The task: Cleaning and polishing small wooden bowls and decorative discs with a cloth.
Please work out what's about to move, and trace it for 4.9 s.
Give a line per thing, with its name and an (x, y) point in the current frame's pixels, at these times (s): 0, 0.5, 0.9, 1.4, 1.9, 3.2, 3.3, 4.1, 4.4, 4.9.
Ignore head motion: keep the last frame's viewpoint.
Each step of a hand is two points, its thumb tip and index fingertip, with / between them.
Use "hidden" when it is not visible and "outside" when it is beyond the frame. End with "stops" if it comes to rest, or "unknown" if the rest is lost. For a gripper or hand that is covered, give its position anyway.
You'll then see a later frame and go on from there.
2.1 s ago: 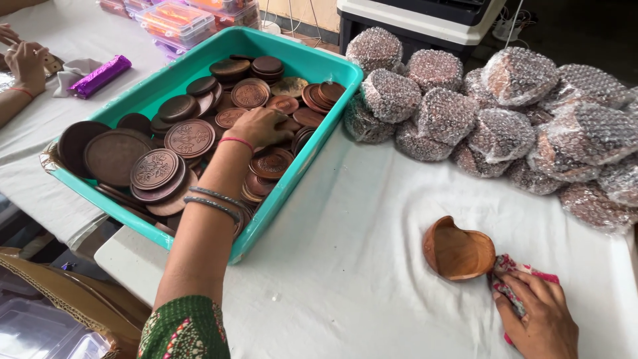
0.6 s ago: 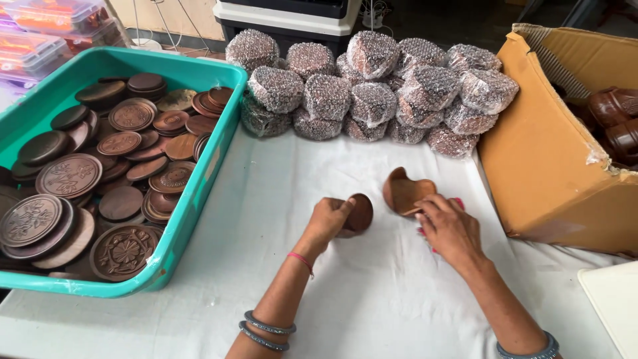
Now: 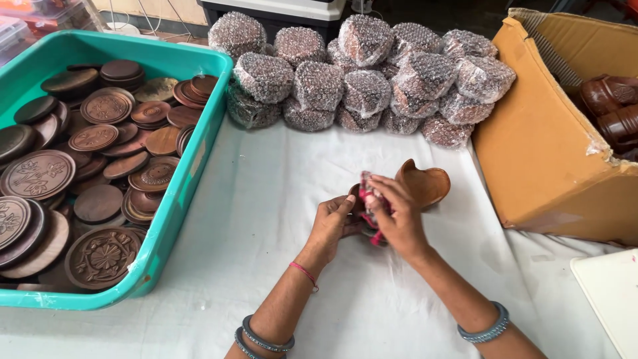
pink patterned cloth: (371, 209) (356, 200) (358, 222) (363, 211) (361, 208) (364, 214) (364, 214) (367, 210) (363, 218) (362, 218)
small dark wooden disc: (357, 201) (343, 202) (344, 200) (350, 206) (349, 210) (348, 208) (348, 207) (348, 209) (345, 203) (355, 209)
left hand: (352, 196)/(362, 201) (328, 185)/(358, 184) (331, 187)/(345, 174) (338, 191)/(356, 181) (340, 193)/(361, 184) (337, 191)/(355, 183) (339, 192)/(358, 185) (335, 191)/(355, 190) (332, 187)/(350, 185) (358, 205)/(358, 197)
right hand: (370, 200)/(371, 182) (355, 217)/(348, 197) (361, 220)/(358, 205) (363, 210)/(362, 194) (358, 212)/(356, 196) (365, 210)/(361, 194) (362, 209)/(359, 192) (368, 211)/(360, 198) (367, 212)/(360, 198) (362, 206)/(357, 188)

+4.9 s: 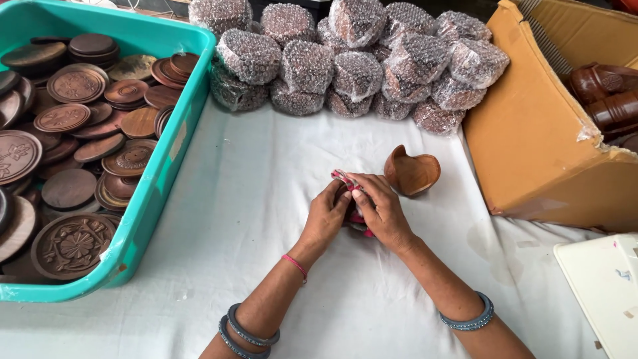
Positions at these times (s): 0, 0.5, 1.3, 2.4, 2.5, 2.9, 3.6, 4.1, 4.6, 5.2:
pink patterned cloth: (354, 204) (358, 210) (370, 204) (371, 206) (373, 206) (369, 207) (346, 198) (356, 205) (351, 209) (346, 213)
small dark wooden disc: (346, 195) (340, 193) (355, 194) (356, 185) (357, 185) (355, 191) (336, 197) (351, 196) (344, 195) (340, 195)
left hand: (349, 192)/(350, 184) (338, 182)/(348, 181) (344, 194)/(344, 195) (338, 191)/(342, 194) (339, 190)/(344, 193) (338, 188)/(340, 191) (325, 174)/(349, 181) (337, 177)/(358, 185) (329, 175)/(358, 193) (327, 172)/(345, 180)
right hand: (354, 192)/(349, 174) (357, 189)/(351, 182) (368, 185)/(365, 177) (373, 184)/(367, 181) (373, 184)/(368, 180) (370, 186)/(365, 177) (340, 206)/(340, 183) (356, 190)/(354, 175) (349, 194)/(348, 178) (346, 193)/(344, 180)

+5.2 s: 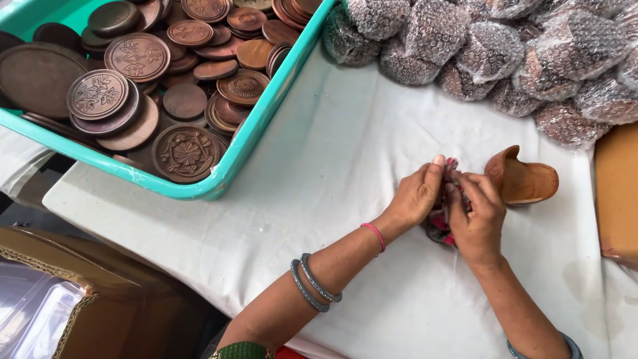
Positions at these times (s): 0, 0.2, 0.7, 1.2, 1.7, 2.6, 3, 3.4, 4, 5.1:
pink patterned cloth: (444, 207) (438, 209) (444, 210) (447, 215) (439, 213) (446, 210) (446, 208) (451, 207) (467, 214) (461, 203)
small dark wooden disc: (442, 186) (440, 186) (445, 191) (448, 194) (437, 190) (437, 193) (439, 192) (445, 191) (456, 191) (430, 187)
left hand: (440, 159)/(448, 173) (436, 158)/(447, 169) (444, 164)/(452, 175) (448, 169)/(450, 184) (437, 160)/(444, 180) (437, 162)/(448, 188) (439, 165)/(448, 183) (444, 167)/(452, 199) (457, 182)/(463, 181) (429, 159)/(450, 172)
right hand: (452, 187)/(454, 172) (446, 189)/(449, 173) (452, 189)/(456, 172) (455, 190)/(457, 176) (445, 195)/(447, 178) (447, 199)/(453, 180) (449, 199)/(454, 180) (456, 196)/(462, 177) (474, 188)/(478, 172) (449, 206)/(460, 184)

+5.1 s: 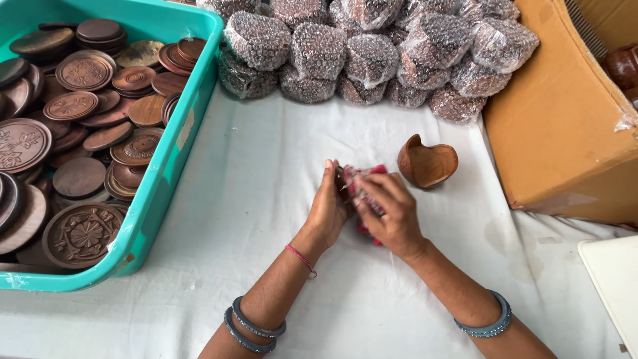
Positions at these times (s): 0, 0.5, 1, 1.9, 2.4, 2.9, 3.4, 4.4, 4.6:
pink patterned cloth: (365, 194) (359, 194) (362, 204) (367, 205) (363, 190) (372, 205) (379, 202) (372, 212) (369, 223)
small dark wooden disc: (342, 186) (343, 182) (347, 184) (348, 180) (349, 187) (353, 182) (362, 171) (354, 163) (346, 150)
left hand: (330, 163)/(357, 167) (328, 163)/(350, 154) (334, 165)/(353, 156) (351, 179)/(354, 172) (352, 189)/(353, 179) (350, 179)/(348, 170) (347, 175)/(348, 174) (346, 172)/(344, 174) (343, 161)/(339, 161)
right hand: (357, 200)/(358, 178) (361, 199)/(356, 181) (365, 194)/(364, 174) (370, 200)/(365, 189) (362, 189)/(356, 166) (369, 184)/(364, 166) (381, 173)/(374, 166) (373, 180)/(365, 185) (363, 200)/(356, 191)

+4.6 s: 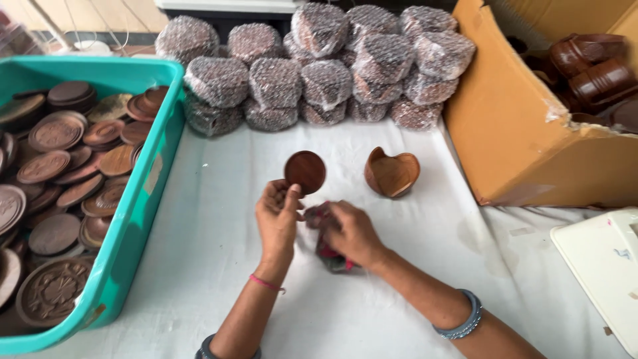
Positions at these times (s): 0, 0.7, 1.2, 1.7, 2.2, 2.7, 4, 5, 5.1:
pink patterned cloth: (331, 241) (326, 246) (337, 229) (333, 224) (328, 226) (327, 226) (322, 214) (312, 219) (316, 221)
small dark wooden disc: (305, 173) (384, 170) (387, 177) stops
small light brown wooden disc: (118, 160) (118, 160) (118, 160) (118, 160) (104, 164) (83, 163) (304, 197) stops
left hand: (298, 185)/(296, 185) (385, 161)/(379, 157) (311, 181)/(307, 171) (59, 158)/(54, 158) (103, 180)/(101, 143) (91, 175)/(70, 152) (284, 183)/(306, 168) (291, 185)/(313, 173) (287, 185)/(311, 175)
right hand: (322, 220)/(315, 212) (314, 237)/(312, 222) (329, 212)/(327, 202) (321, 210)/(325, 196) (316, 213)/(321, 199) (314, 212)/(318, 199) (325, 222)/(316, 207) (320, 228)/(310, 216) (325, 228)/(316, 218)

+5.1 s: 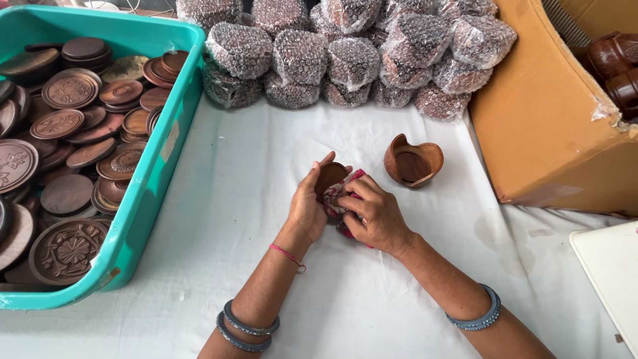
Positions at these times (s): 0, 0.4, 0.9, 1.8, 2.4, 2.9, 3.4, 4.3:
pink patterned cloth: (339, 201) (351, 185) (362, 194) (364, 205) (369, 201) stops
small light brown wooden disc: (332, 181) (335, 189) (337, 184) (345, 183) (352, 169) (347, 183) (352, 168) (353, 171)
left hand: (313, 162)/(336, 155) (324, 166)/(348, 169) (338, 191)/(338, 178) (342, 179)/(337, 166) (334, 175)/(336, 176) (340, 178)/(337, 171) (336, 177)/(337, 179) (340, 180)/(338, 177)
right hand: (348, 210)/(339, 199) (354, 194)/(346, 177) (362, 178)/(363, 156) (363, 179)/(358, 161) (370, 173)/(364, 164) (363, 180)/(359, 165) (371, 172)/(365, 168) (370, 173)/(365, 170)

